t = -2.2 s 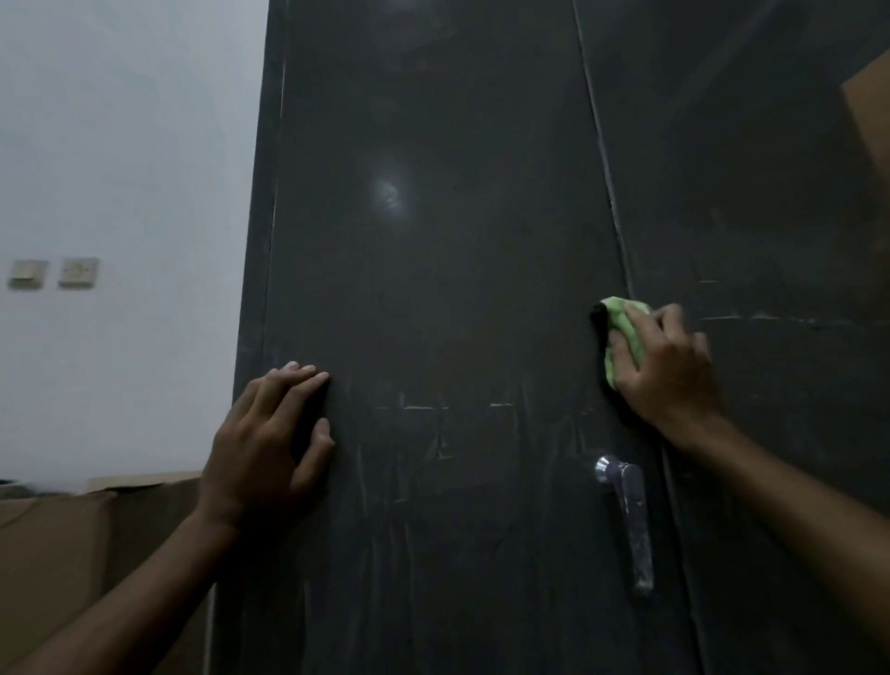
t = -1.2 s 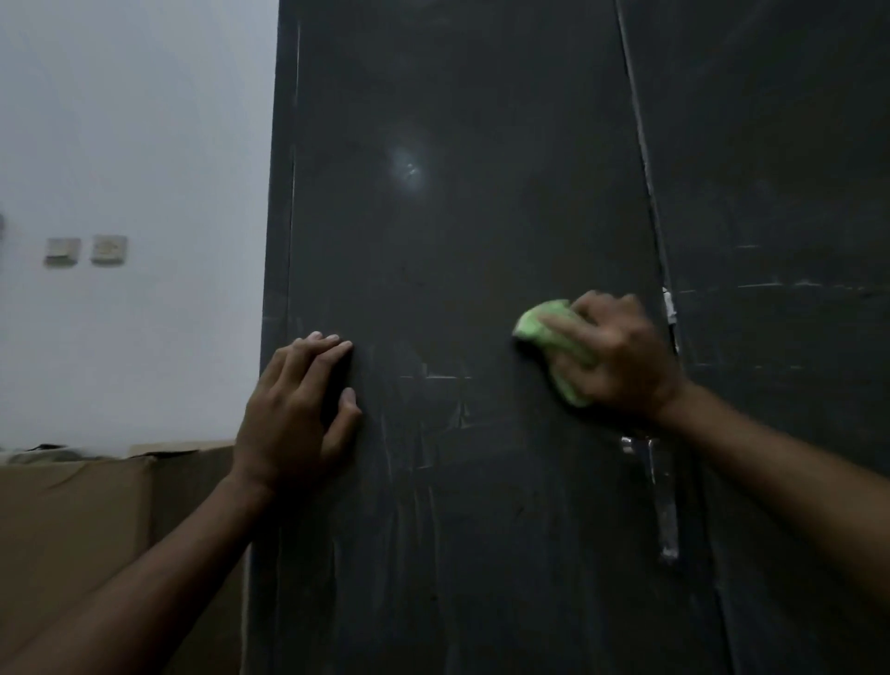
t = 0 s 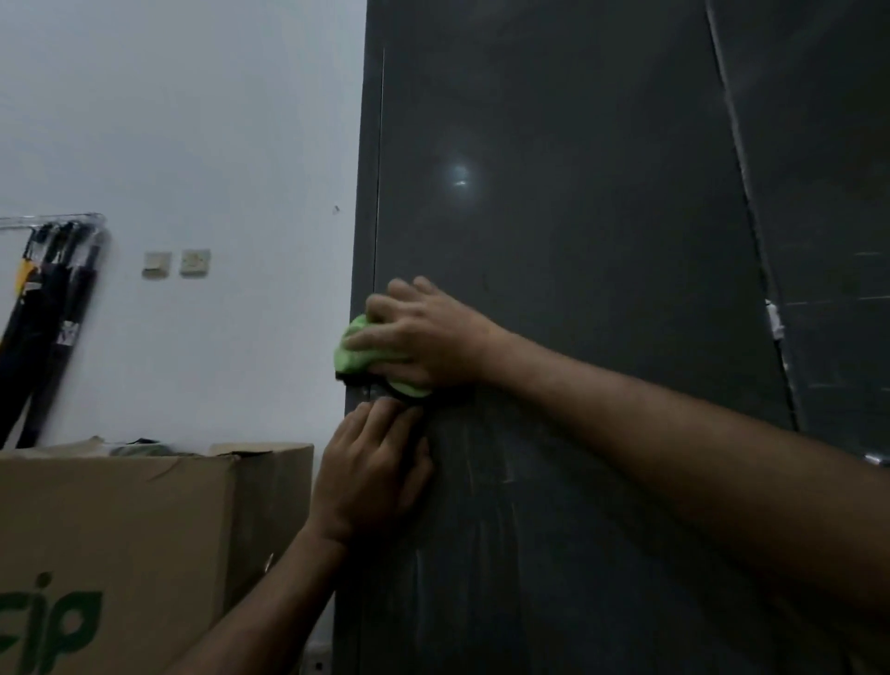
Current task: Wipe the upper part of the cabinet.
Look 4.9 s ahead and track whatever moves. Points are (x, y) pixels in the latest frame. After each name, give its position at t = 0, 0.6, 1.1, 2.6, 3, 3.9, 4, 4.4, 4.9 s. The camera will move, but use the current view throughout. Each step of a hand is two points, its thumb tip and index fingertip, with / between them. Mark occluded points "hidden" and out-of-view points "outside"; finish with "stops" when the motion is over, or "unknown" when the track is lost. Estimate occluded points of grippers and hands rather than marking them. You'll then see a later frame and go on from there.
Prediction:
green rag with black trim: (370, 355) (381, 382) (387, 365) (756, 391) (759, 420) (706, 613) (725, 616) (823, 473) (791, 563)
left hand: (423, 437)/(417, 405) (422, 477)/(411, 437) (427, 524)/(406, 465) (425, 540)/(406, 475) stops
right hand: (380, 370)/(359, 342) (393, 397)/(369, 365) (409, 382)/(379, 353) (756, 409)/(761, 381) (756, 439)/(724, 413) (721, 671)/(676, 624) (743, 670)/(696, 612) (827, 492)/(800, 431) (770, 547)/(784, 505)

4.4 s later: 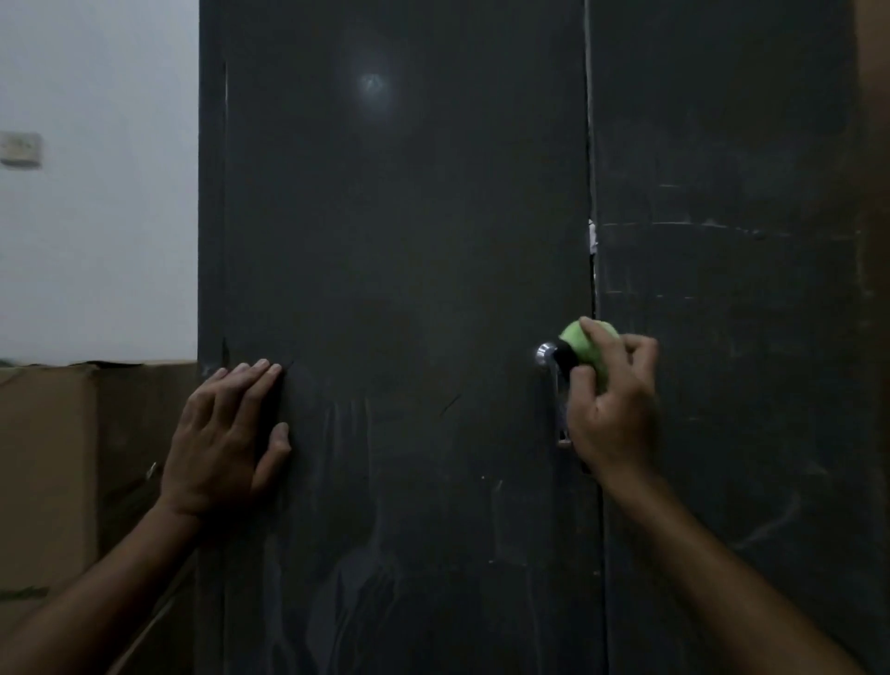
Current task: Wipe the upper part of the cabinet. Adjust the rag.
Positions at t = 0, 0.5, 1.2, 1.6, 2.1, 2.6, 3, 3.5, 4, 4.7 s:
green rag with black trim: (587, 351) (563, 418) (550, 358) (578, 386) (591, 362) (552, 361) (541, 341) (547, 350) (568, 333) (601, 426)
left hand: (285, 421)/(266, 365) (284, 419)/(266, 364) (282, 420)/(266, 365) (283, 424)/(267, 366) (281, 421)/(266, 366) (280, 422)/(267, 366) (280, 423)/(267, 367) (278, 420)/(265, 367) (280, 422)/(267, 367) (496, 464)/(483, 464)
right hand: (585, 363)/(579, 321) (551, 408)/(567, 378) (526, 340)/(534, 328) (567, 388)/(568, 361) (555, 319)/(549, 339) (519, 360)/(526, 354) (521, 348)/(539, 339) (529, 363)/(550, 357) (558, 319)/(554, 313) (585, 388)/(559, 396)

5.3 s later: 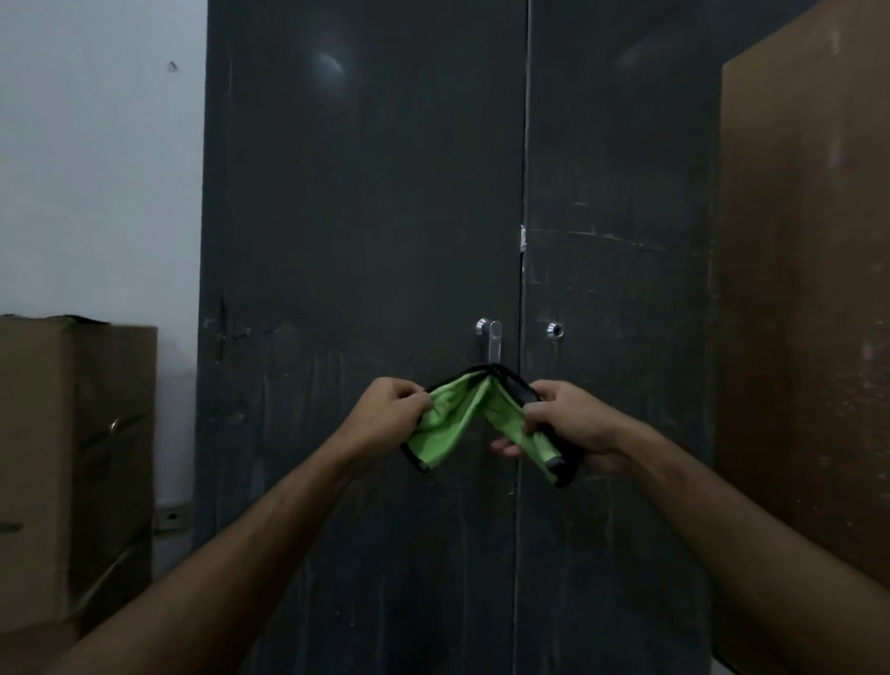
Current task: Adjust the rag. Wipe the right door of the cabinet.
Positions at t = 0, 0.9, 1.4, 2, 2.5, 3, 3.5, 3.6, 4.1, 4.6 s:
green rag with black trim: (485, 408) (496, 476) (508, 479) (521, 436) (539, 339) (547, 255) (540, 218) (554, 248) (580, 180) (580, 146)
left hand: (430, 405)/(437, 420) (501, 450)/(508, 449) (506, 440)/(512, 420) (512, 402)/(519, 402) (494, 326)/(481, 328) (519, 366)/(515, 342) (508, 365)/(511, 342) (509, 367)/(510, 347) (509, 379)/(503, 359) (532, 256)/(523, 257)
right hand: (524, 433)/(504, 414) (517, 398)/(504, 385) (524, 435)/(516, 431) (519, 400)/(518, 399) (546, 315)/(549, 315) (530, 255)/(550, 240) (530, 232)/(540, 206) (548, 265)/(557, 237) (568, 190)/(580, 173) (564, 155)/(582, 140)

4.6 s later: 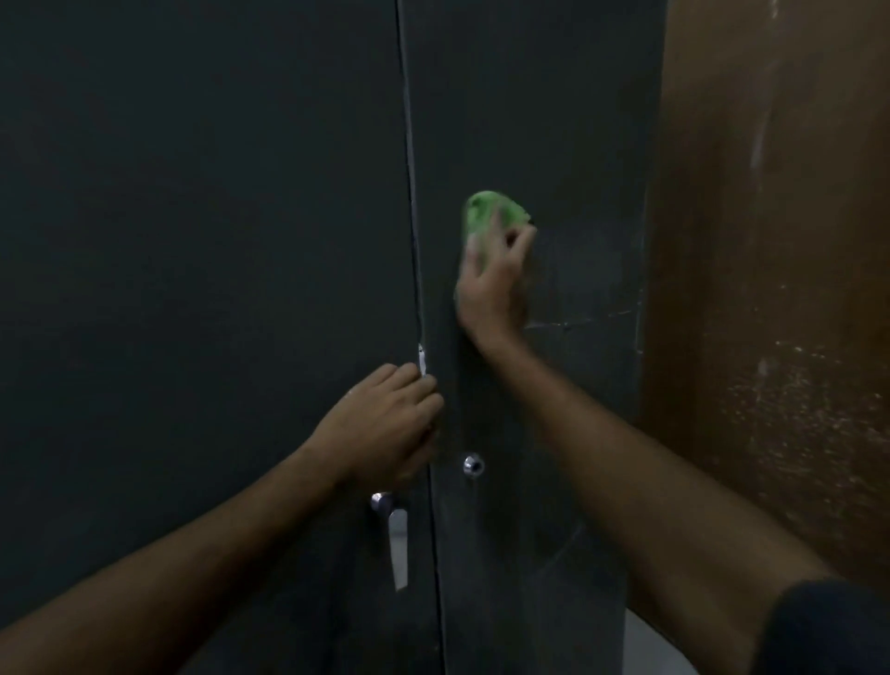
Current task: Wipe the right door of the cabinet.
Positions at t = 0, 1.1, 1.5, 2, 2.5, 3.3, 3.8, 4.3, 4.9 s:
green rag with black trim: (494, 220) (598, 211) (620, 209) (622, 208) (626, 272) (621, 293) (617, 343) (640, 279) (598, 385)
left hand: (439, 436)/(427, 421) (464, 304)/(463, 259) (510, 307)/(481, 252) (517, 304)/(484, 252) (513, 304)/(483, 254) (514, 305)/(486, 254) (519, 334)/(495, 290) (519, 353)/(495, 309) (522, 364)/(496, 323)
right hand: (473, 238)/(496, 206) (582, 219)/(604, 206) (606, 223)/(625, 202) (614, 235)/(621, 197) (628, 292)/(627, 259) (619, 309)/(621, 283) (617, 357)/(614, 336) (637, 296)/(636, 274) (603, 398)/(595, 380)

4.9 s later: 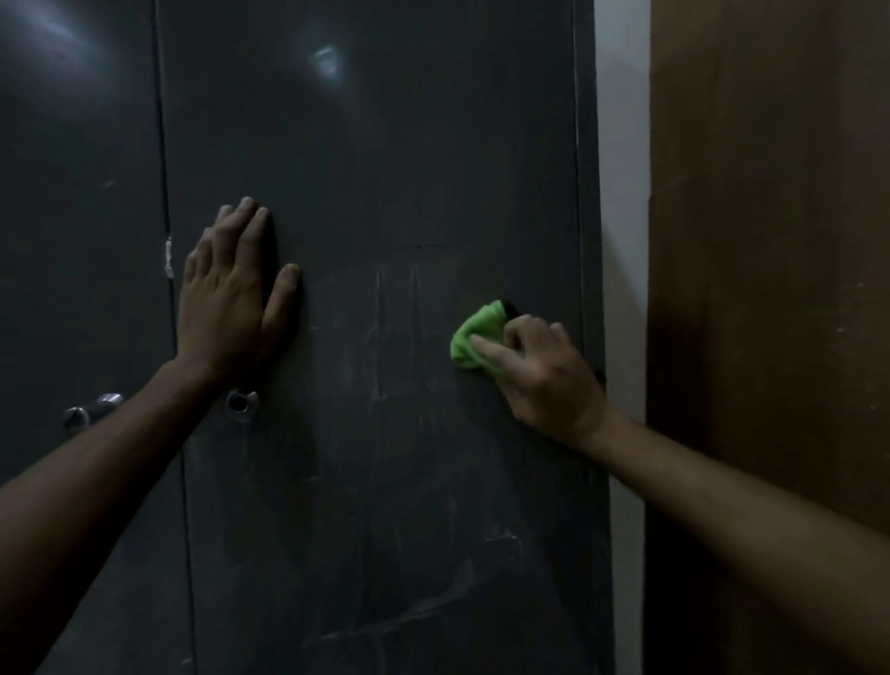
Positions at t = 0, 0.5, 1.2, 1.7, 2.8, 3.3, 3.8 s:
green rag with black trim: (485, 338) (507, 314) (383, 265) (316, 310) (546, 384) (576, 370) (556, 377)
left hand: (292, 264)/(256, 207) (290, 363)/(255, 297) (289, 365)/(252, 299) (271, 376)/(249, 307) (288, 382)/(251, 313) stops
right hand: (496, 361)/(480, 330) (509, 341)/(499, 306) (372, 288)/(381, 264) (318, 340)/(309, 310) (555, 412)/(543, 371) (575, 399)/(574, 360) (554, 409)/(552, 372)

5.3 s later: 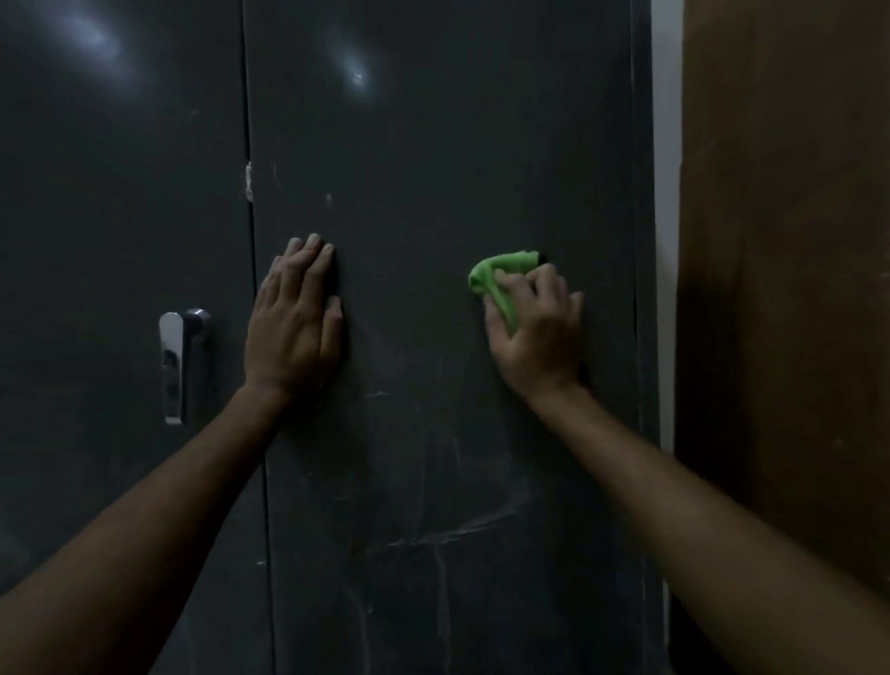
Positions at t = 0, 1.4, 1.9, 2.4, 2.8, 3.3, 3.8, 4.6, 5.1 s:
green rag with black trim: (502, 281) (360, 242) (342, 249) (334, 356) (535, 287) (568, 326) (596, 391) (407, 270) (314, 295)
left hand: (333, 296)/(320, 243) (316, 332)/(310, 293) (311, 328)/(302, 280) (306, 330)/(310, 290) (335, 346)/(310, 291) (341, 358)/(301, 295) (357, 385)/(295, 317) (315, 473)/(288, 412) (289, 504)/(272, 422)
right hand: (490, 302)/(500, 281) (376, 268)/(363, 243) (364, 279)/(343, 253) (336, 397)/(315, 370) (521, 311)/(528, 284) (554, 347)/(567, 331) (594, 416)/(599, 396) (407, 310)/(391, 259) (335, 320)/(319, 298)

